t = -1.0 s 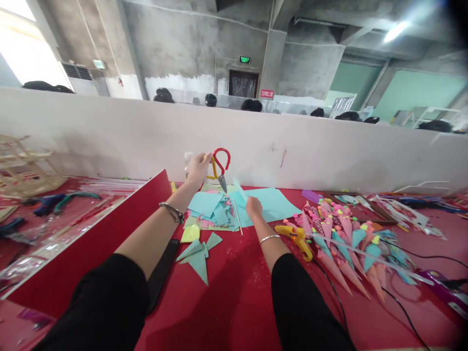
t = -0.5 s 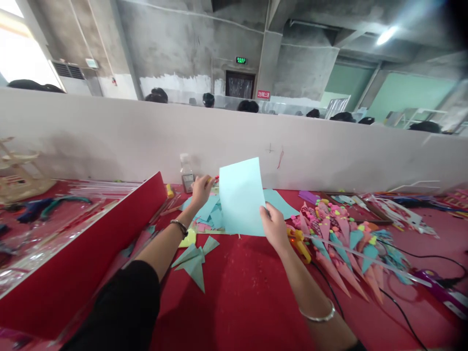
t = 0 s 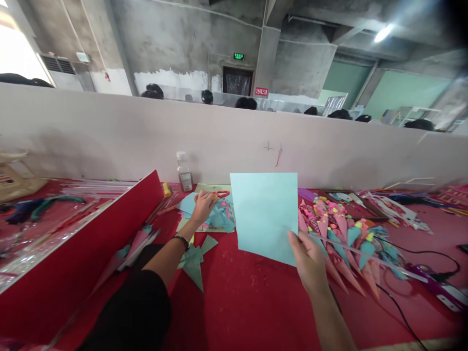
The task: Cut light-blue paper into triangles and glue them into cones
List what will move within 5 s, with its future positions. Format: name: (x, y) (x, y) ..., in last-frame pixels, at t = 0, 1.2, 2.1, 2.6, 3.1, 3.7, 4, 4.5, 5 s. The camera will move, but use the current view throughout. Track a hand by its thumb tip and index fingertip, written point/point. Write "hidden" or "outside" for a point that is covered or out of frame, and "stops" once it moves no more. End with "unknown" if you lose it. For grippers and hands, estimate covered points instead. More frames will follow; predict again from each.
scissors with red and yellow handles: (220, 195) (216, 213) stops
light-blue paper sheet: (265, 216) (253, 242) (229, 279) (241, 300) (245, 299) (245, 286) stops
left hand: (218, 199)/(217, 203) (162, 274)/(154, 249) (210, 298)/(212, 271) (212, 327)/(206, 274) (219, 340)/(230, 311) (225, 298)/(223, 277) (221, 297)/(224, 280) (224, 293)/(227, 275) (226, 290)/(228, 272)
right hand: (288, 234)/(295, 250) (275, 258)/(271, 258) (269, 280)/(271, 255) (271, 323)/(260, 317) (273, 322)/(264, 319) (268, 288)/(272, 301) (269, 287)/(272, 302) stops

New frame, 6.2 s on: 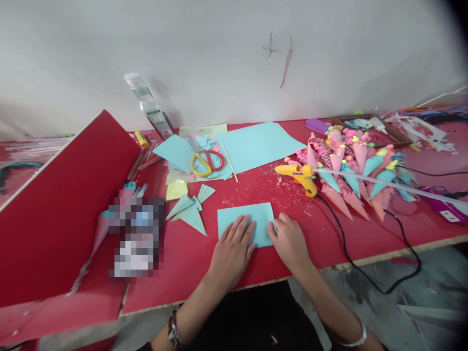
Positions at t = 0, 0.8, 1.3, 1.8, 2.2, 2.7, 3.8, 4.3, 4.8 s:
light-blue paper sheet: (247, 224) (247, 226) (248, 225) (248, 226) (232, 220) (231, 219) (264, 246) (264, 249) (256, 253)
left hand: (254, 243)/(258, 224) (234, 244)/(238, 224) (226, 247)/(230, 225) (222, 251)/(226, 224) (229, 255)/(245, 228) (244, 249)/(250, 227) (129, 251)/(128, 237) (132, 254)/(113, 237) (137, 246)/(130, 229)
right hand: (273, 222)/(273, 230) (274, 221)/(274, 229) (243, 277)/(234, 252) (281, 268)/(272, 244) (275, 251)/(264, 232) (254, 236)/(251, 229) (288, 224)/(285, 231) (285, 231)/(283, 235) (276, 233)/(271, 235)

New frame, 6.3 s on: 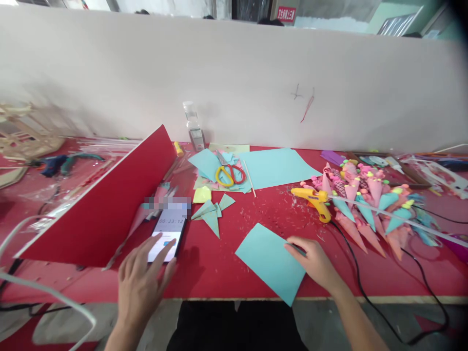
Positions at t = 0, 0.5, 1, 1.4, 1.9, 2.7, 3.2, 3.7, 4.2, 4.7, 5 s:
light-blue paper sheet: (271, 261) (264, 261) (270, 276) (265, 286) (278, 270) (282, 275) (280, 277) (280, 278) (258, 281) (252, 282) (240, 270)
left hand: (171, 256)/(175, 239) (213, 260)/(215, 240) (235, 250)/(233, 261) (241, 270)/(241, 268) (175, 230)/(173, 212) (174, 227)/(173, 212) (174, 225)/(170, 207) (177, 223)/(161, 204) (237, 263)/(239, 250) (245, 256)/(240, 263) (227, 248)/(226, 255)
right hand: (286, 244)/(283, 248) (276, 250)/(272, 255) (276, 260)/(278, 271) (268, 267)/(270, 279) (287, 250)/(285, 260) (293, 255)/(290, 264) (291, 256)/(288, 266) (290, 258)/(289, 267) (267, 262)/(264, 267) (256, 253)/(253, 260) (288, 236)/(284, 242)

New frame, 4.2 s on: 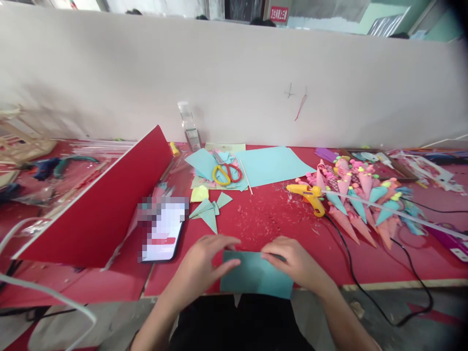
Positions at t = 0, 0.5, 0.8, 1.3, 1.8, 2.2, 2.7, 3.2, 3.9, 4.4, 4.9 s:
light-blue paper sheet: (256, 274) (250, 276) (239, 265) (256, 243) (247, 235) (248, 256) (252, 245) (252, 249) (252, 251) (237, 254) (238, 252)
left hand: (235, 258)/(237, 245) (243, 251)/(238, 259) (225, 244)/(225, 251) (208, 234)/(209, 238) (238, 239)/(236, 245) (247, 245)/(235, 259) (217, 232)/(224, 215) (243, 233)/(244, 217) (243, 232)/(245, 216) (243, 232)/(245, 217) (243, 239)/(241, 218)
right hand: (264, 255)/(261, 261) (253, 248)/(251, 255) (284, 231)/(280, 237) (279, 230)/(278, 238) (255, 243)/(258, 226) (259, 245)/(256, 239) (281, 225)/(281, 220) (280, 237)/(280, 225) (283, 242)/(279, 233) (298, 251)/(294, 246) (300, 241)/(295, 240)

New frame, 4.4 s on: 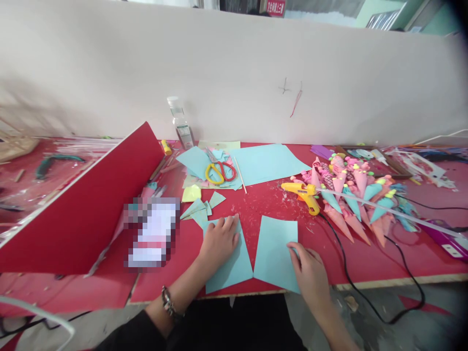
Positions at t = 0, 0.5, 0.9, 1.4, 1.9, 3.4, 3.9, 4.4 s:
light-blue paper sheet: (230, 255) (230, 255) (229, 248) (233, 257) (249, 266) (244, 257) stops
light-blue paper half sheet: (276, 253) (280, 246) (261, 197) (249, 196) stops
left hand: (236, 233)/(238, 217) (235, 240)/(233, 219) (233, 306)/(241, 265) (222, 290)/(236, 281) (234, 289)/(243, 260) (238, 278)/(233, 237) (237, 275)/(236, 241) (237, 279)/(236, 242)
right hand: (292, 251)/(288, 246) (294, 241)/(289, 240) (279, 191)/(270, 186) (252, 235)/(245, 219) (267, 276)/(253, 281) (248, 250)/(254, 254) (251, 246)/(253, 250) (251, 245)/(253, 250)

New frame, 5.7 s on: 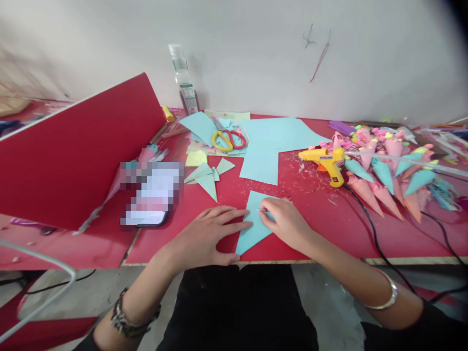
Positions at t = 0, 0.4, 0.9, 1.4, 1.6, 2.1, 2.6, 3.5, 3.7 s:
light-blue paper sheet: (256, 220) (262, 217) (263, 217) (265, 218) (262, 218) (261, 220) (264, 236) (258, 230) (256, 229)
left hand: (238, 258)/(253, 226) (241, 260)/(252, 224) (239, 258)/(252, 222) (236, 255)/(252, 217) (238, 261)/(259, 225) (177, 186)/(173, 167) (262, 294)/(264, 229) (242, 241)/(235, 245) (239, 238)/(225, 246)
right hand: (262, 210)/(263, 216) (257, 262)/(242, 259) (278, 247)/(264, 239) (308, 223)/(298, 213) (285, 250)/(272, 227) (271, 268)/(263, 231) (273, 279)/(261, 234) (270, 237)/(273, 243) (270, 232)/(275, 240)

